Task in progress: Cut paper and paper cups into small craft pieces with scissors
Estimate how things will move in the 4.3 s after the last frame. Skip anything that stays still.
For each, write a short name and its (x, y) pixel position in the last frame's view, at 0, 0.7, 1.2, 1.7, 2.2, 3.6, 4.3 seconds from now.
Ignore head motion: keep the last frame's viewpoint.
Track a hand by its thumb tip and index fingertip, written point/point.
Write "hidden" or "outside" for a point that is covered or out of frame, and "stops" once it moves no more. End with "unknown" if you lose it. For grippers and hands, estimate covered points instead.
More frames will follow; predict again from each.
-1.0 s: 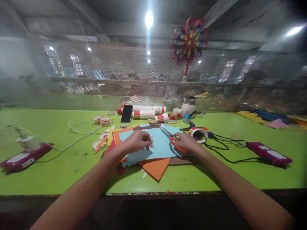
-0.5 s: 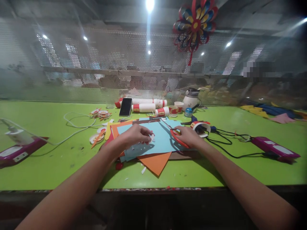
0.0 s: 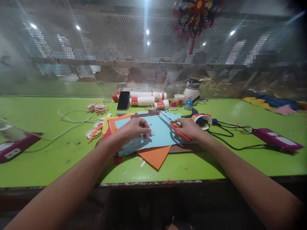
red-handled scissors: (174, 126) (176, 123) (180, 116) (159, 113) (158, 110) (152, 131) (152, 131)
small red and white paper cup piece: (151, 134) (149, 128) (149, 124) (149, 120) (149, 115) (124, 99) (123, 99)
left hand: (153, 131)/(149, 132) (151, 127)/(149, 127) (154, 125)/(156, 124) (156, 127)/(150, 121) (152, 121)/(148, 117) (122, 97)/(121, 97) (123, 99)/(120, 100)
right hand: (174, 127)/(174, 123) (174, 123)/(174, 120) (173, 120)/(175, 114) (154, 121)/(151, 113) (154, 120)/(149, 110) (145, 131)/(148, 135) (145, 134)/(148, 138)

